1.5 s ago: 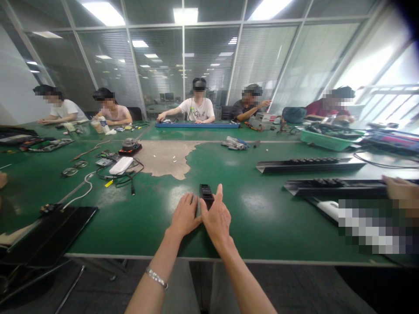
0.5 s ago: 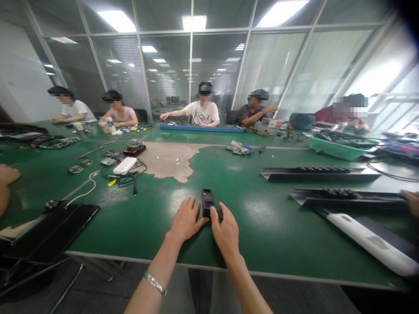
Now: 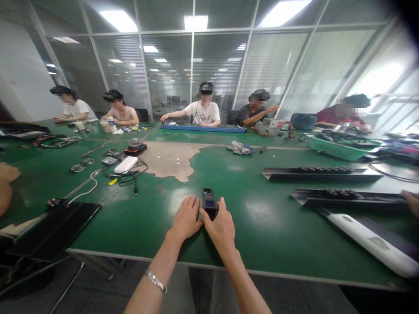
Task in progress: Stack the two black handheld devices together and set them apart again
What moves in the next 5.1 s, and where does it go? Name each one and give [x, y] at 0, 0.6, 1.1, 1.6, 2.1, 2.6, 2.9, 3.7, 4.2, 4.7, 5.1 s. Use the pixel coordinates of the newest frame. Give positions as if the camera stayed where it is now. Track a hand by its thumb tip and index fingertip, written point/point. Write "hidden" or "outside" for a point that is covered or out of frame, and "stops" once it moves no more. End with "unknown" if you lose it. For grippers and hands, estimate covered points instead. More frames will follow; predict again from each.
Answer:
black handheld device casing: [209, 201] [212, 195] [227, 202] [225, 202] [226, 203] [227, 204] [227, 204] [227, 199] [211, 196] [209, 199] [210, 203]
right hand: [204, 209]/[223, 198] [207, 200]/[225, 189] [223, 206]/[242, 196] [222, 209]/[238, 197] [226, 208]/[244, 200] [224, 211]/[243, 200] [224, 212]/[242, 200] [226, 205]/[245, 194] [209, 202]/[227, 189] [207, 205]/[225, 191] [206, 209]/[226, 196]

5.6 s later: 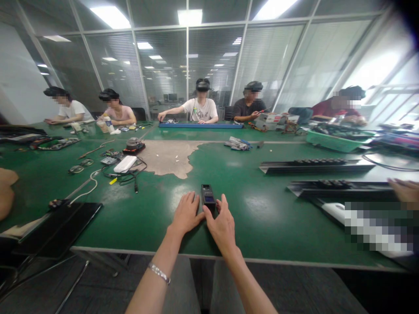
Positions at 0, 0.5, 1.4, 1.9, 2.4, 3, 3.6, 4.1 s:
black handheld device casing: [208, 198] [207, 197] [209, 192] [228, 188] [227, 196] stops
right hand: [206, 206]/[223, 194] [203, 202]/[223, 190] [206, 199]/[224, 187] [226, 195]/[245, 184] [225, 201]/[244, 191] stops

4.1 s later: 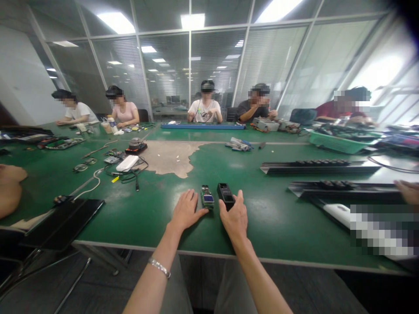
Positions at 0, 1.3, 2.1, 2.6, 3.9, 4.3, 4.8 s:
black handheld device casing: [226, 195] [226, 190] [208, 189] [207, 190] [208, 194] [212, 187] [229, 195]
left hand: [208, 211]/[200, 195] [208, 211]/[202, 196] [195, 198]/[199, 194] [200, 200]/[199, 191] [200, 210]/[202, 192] [207, 213]/[203, 192] [209, 212]/[201, 192]
right hand: [223, 200]/[241, 190] [225, 195]/[246, 186] [206, 193]/[224, 180] [206, 194]/[222, 181] [205, 200]/[222, 186] [212, 191]/[232, 180] [227, 199]/[247, 189]

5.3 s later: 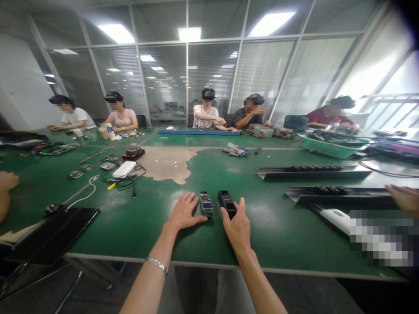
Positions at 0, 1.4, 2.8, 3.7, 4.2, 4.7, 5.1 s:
black handheld device casing: [227, 203] [227, 204] [206, 201] [206, 204] [206, 203] [218, 192] [226, 203]
right hand: [224, 207]/[242, 198] [223, 209]/[241, 197] [203, 206]/[218, 192] [213, 209]/[225, 200] [201, 209]/[217, 194] [215, 196]/[233, 185] [223, 207]/[239, 196]

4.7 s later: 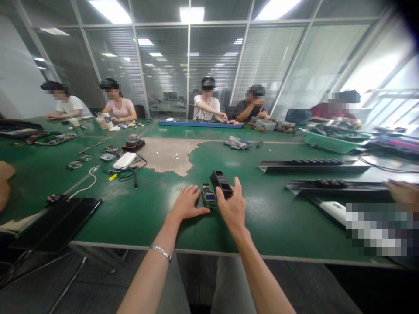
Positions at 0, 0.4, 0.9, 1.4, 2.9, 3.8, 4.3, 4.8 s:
black handheld device casing: [221, 184] [228, 194] [228, 195] [228, 195] [212, 189] [208, 194] stops
right hand: [219, 188]/[237, 177] [226, 198]/[242, 188] [224, 200]/[242, 190] [229, 200]/[245, 190] [211, 193]/[227, 181] [206, 197]/[221, 184] [225, 198]/[231, 188] unknown

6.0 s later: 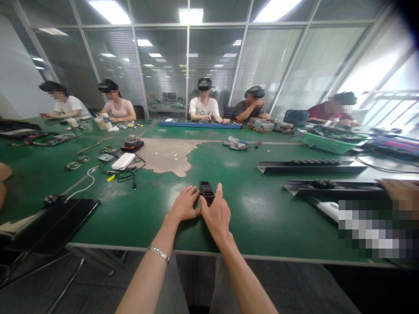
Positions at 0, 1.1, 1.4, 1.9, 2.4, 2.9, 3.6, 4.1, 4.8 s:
black handheld device casing: [207, 193] [223, 195] [222, 195] [223, 196] [223, 195] [220, 189] [207, 190] [207, 195] [207, 196]
right hand: [204, 196]/[221, 184] [221, 200]/[238, 189] [219, 201]/[236, 190] [221, 201]/[239, 192] [220, 199]/[235, 188] [220, 191]/[236, 181] [205, 193]/[219, 180] [206, 199]/[221, 188] [219, 202]/[222, 194]

